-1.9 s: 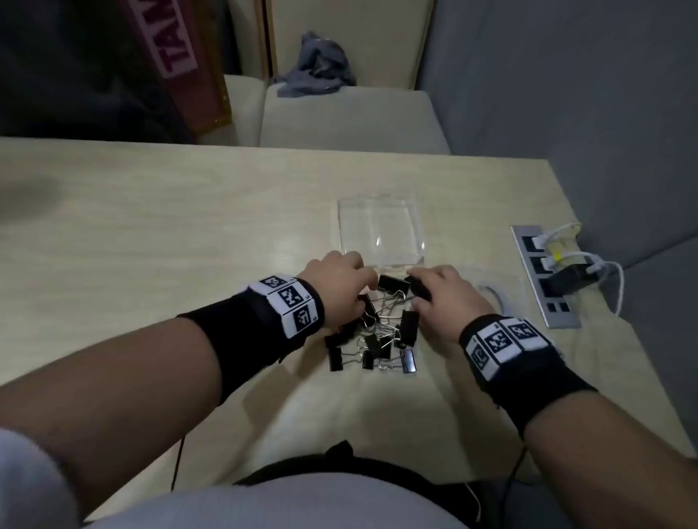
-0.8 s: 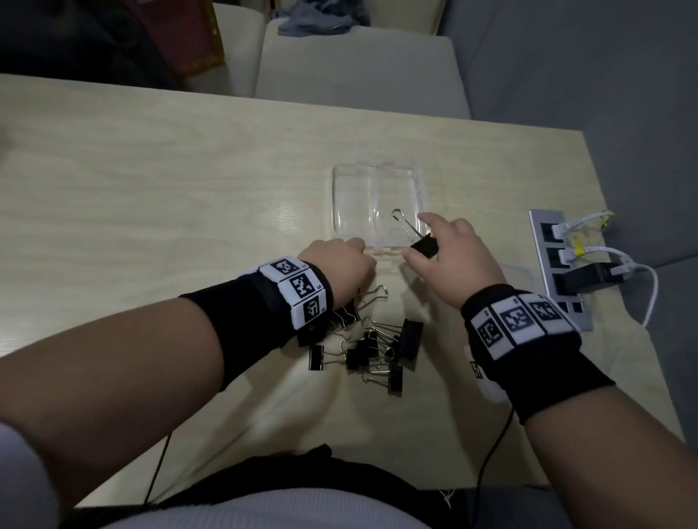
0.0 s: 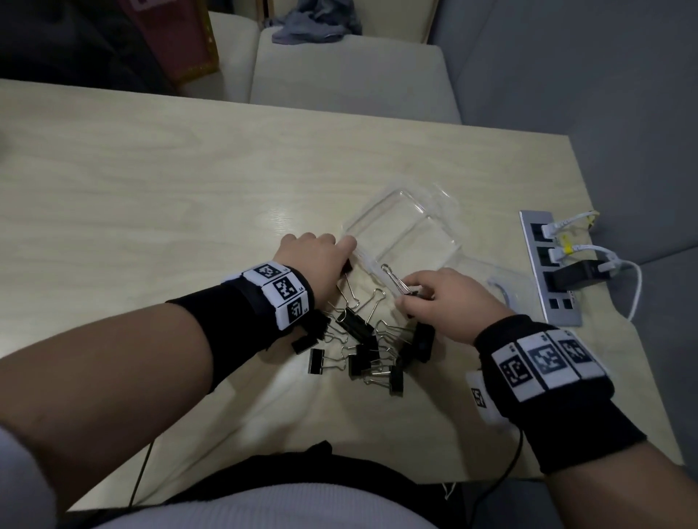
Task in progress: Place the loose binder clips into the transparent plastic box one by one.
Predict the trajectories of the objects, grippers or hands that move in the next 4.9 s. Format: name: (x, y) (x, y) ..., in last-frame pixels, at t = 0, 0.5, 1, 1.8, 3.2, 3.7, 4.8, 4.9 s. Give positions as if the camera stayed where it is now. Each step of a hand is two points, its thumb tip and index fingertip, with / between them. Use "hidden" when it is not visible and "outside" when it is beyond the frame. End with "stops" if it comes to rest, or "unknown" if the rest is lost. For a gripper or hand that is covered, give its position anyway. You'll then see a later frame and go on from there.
large black binder clip: (417, 291) (436, 241) (407, 253) stops
large black binder clip: (346, 267) (362, 260) (382, 251) (394, 279) stops
large black binder clip: (422, 341) (422, 341) (422, 341) (422, 341) (450, 329) (430, 237) (433, 278) (423, 266)
large black binder clip: (354, 324) (354, 324) (354, 324) (354, 324) (353, 344) (376, 314) (378, 262) (384, 261)
left hand: (331, 291)/(341, 255) (334, 281)/(332, 257) (399, 255)/(387, 233) (376, 285)/(357, 269) (344, 335)/(352, 315) (379, 328)/(382, 312) (384, 275)/(392, 254) (386, 263)/(392, 238)
right hand: (396, 296)/(401, 279) (443, 213)/(473, 230) (415, 259)/(408, 269) (402, 263)/(396, 260) (431, 297)/(434, 299) (437, 225)/(434, 224) (434, 246)/(422, 248) (425, 248)/(411, 242)

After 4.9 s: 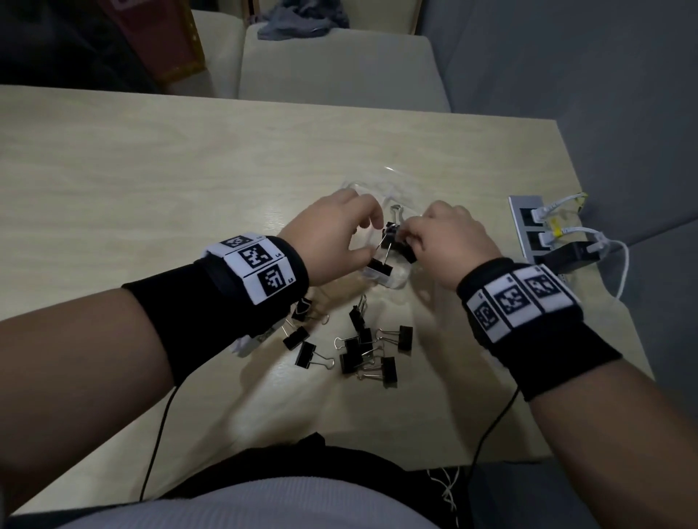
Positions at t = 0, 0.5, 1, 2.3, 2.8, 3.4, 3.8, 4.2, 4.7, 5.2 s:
large black binder clip: (404, 249) (407, 226) (396, 229) (400, 238) (405, 243) (394, 240) (392, 238) (396, 257) stops
large black binder clip: (361, 243) (393, 246) hidden hidden hidden hidden (370, 261) stops
small black binder clip: (405, 338) (405, 338) (405, 338) (405, 338) (405, 338) (405, 338) (405, 338) (404, 340) (379, 339) (407, 315)
small black binder clip: hidden hidden hidden hidden hidden hidden hidden (300, 314) (299, 288) (299, 262)
left hand: (372, 251)/(378, 226) (365, 258)/(372, 254) (381, 239)/(382, 246) (378, 266)/(388, 247) (389, 261)/(394, 229) (380, 271)/(388, 259) (375, 276)/(378, 237) (312, 338)/(325, 303) (290, 291)/(301, 276) (298, 243)/(300, 246)
right hand: (412, 235)/(398, 231) (413, 235)/(404, 219) (416, 225)/(407, 218) (421, 227)/(421, 203) (426, 221)/(415, 232) (408, 234)/(416, 239) (399, 229)/(415, 229) (381, 378)/(406, 331) (382, 346)/(386, 325) (401, 318)/(395, 315)

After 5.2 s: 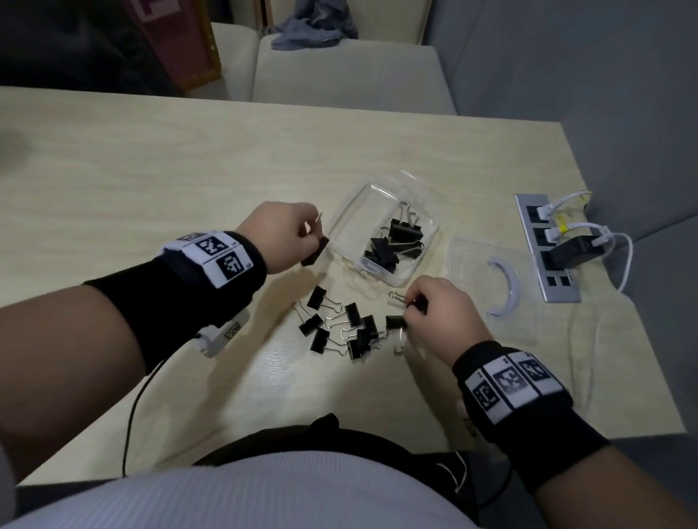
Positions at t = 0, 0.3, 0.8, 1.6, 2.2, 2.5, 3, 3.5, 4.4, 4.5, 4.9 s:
large black binder clip: (406, 231) (406, 231) (403, 226) (397, 217) (419, 212) (430, 193) (408, 210) (419, 218) stops
small black binder clip: (418, 302) (421, 267) (363, 213) hidden hidden hidden hidden hidden hidden hidden hidden
small black binder clip: (315, 251) (348, 212) (360, 226) stops
left hand: (315, 232)/(316, 236) (341, 217)/(353, 207) (327, 222)/(334, 206) (387, 204)/(385, 206) (412, 219)/(410, 187) (388, 218)/(387, 192) (378, 253)/(383, 243) (379, 258)/(381, 243) (384, 259)/(387, 241) (374, 250)/(375, 234) (321, 302)/(328, 280)
right hand: (412, 306)/(406, 303) (410, 271)/(402, 265) (384, 229)/(376, 218) (406, 194)/(399, 189) (433, 170)/(424, 197) (448, 177)/(448, 179) (422, 232)/(420, 231) (421, 250)/(418, 251) (420, 249)/(416, 229) (415, 263)/(413, 245) (389, 327)/(397, 309)

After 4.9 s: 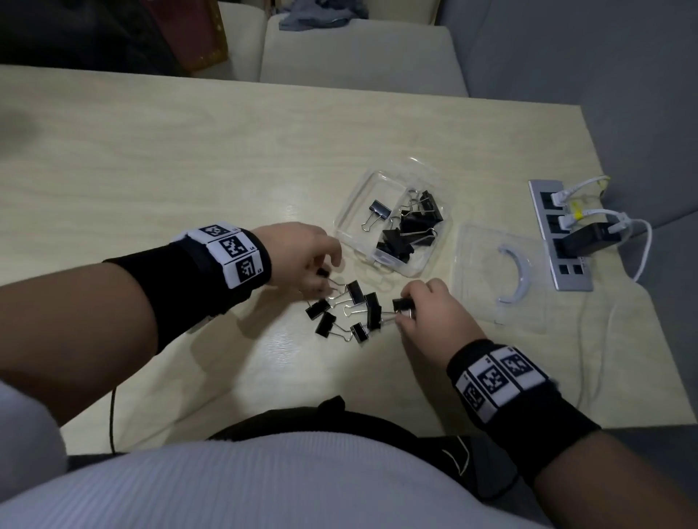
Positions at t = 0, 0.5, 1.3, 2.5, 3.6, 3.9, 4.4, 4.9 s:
transparent plastic box: (393, 218) (393, 218) (393, 218) (405, 246) (399, 239) stops
small black binder clip: (325, 324) (325, 324) (325, 324) (325, 324) (328, 328) (336, 327) (335, 320) (314, 296)
small black binder clip: (404, 304) (381, 304) (413, 272) hidden hidden hidden hidden hidden
small black binder clip: (317, 309) (323, 292) (340, 323) stops
small black binder clip: (323, 273) (336, 243) (358, 194) hidden hidden hidden hidden hidden
small black binder clip: (359, 333) (364, 320) hidden (410, 308) (393, 319) (394, 323) (385, 264) (386, 275)
small black binder clip: (373, 312) (379, 304) (391, 271) hidden hidden hidden hidden hidden
left hand: (329, 285)/(336, 264) (323, 302)/(329, 281) (366, 209)/(366, 189) (373, 254)/(386, 234) (328, 344)/(356, 320) (328, 336)/(351, 316) (322, 330)/(344, 311) (317, 317)/(335, 297)
right hand: (397, 312)/(405, 294) (368, 314)/(378, 293) (393, 274)/(392, 263) (450, 216)/(444, 214) (402, 328)/(395, 315) (402, 327)/(392, 315) (383, 274)/(383, 255) (363, 331)/(354, 299)

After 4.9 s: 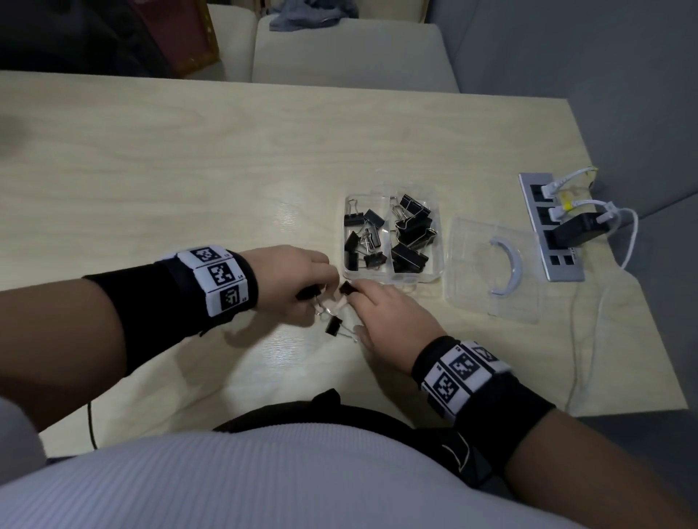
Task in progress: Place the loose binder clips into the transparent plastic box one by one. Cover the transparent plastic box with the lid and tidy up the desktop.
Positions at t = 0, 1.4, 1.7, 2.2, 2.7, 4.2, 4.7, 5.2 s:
transparent plastic box: (390, 235) (390, 234) (385, 248) (380, 270) (379, 269) (374, 265) stops
transparent lid with handle: (493, 268) (493, 268) (493, 268) (493, 268) (493, 268) (497, 261) (396, 251) (374, 253)
small black binder clip: (334, 325) (351, 320) (347, 227) hidden hidden hidden hidden hidden
left hand: (311, 312)/(329, 293) (343, 332)/(352, 313) (348, 238)/(352, 214) (386, 236)/(407, 216) (395, 234)/(404, 223) (334, 201)/(330, 201) (341, 189)/(335, 193) (345, 210)/(339, 207)
right hand: (357, 326)/(348, 294) (385, 280)/(388, 272) (389, 298)/(387, 289) (408, 284)/(408, 275) (411, 282)/(407, 274) (461, 284)/(498, 287) (373, 299)/(412, 274) (360, 280)/(392, 261)

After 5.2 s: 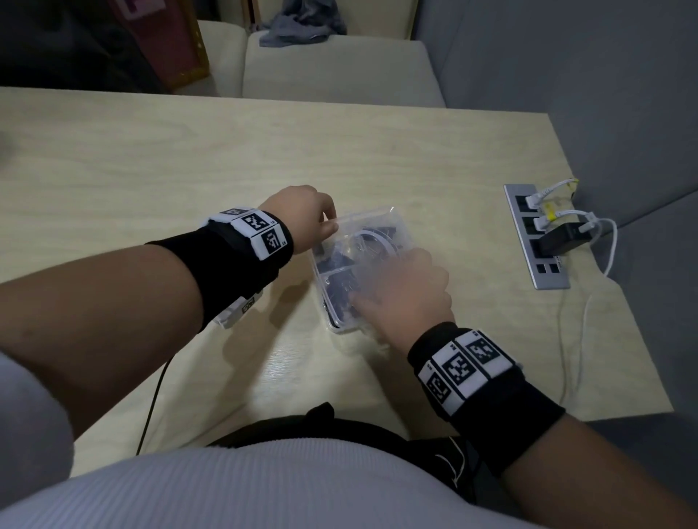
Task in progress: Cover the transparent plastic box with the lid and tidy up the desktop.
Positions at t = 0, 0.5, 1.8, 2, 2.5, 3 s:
left hand: (336, 223)/(330, 220) (334, 235)/(334, 221) (326, 252)/(313, 263) (321, 251)/(311, 262) (336, 248)/(332, 214) (354, 293)/(367, 217)
right hand: (352, 292)/(383, 272) (368, 293)/(387, 265) (416, 265)/(426, 289) (419, 264)/(426, 290) (410, 265)/(433, 239) (370, 284)/(401, 236)

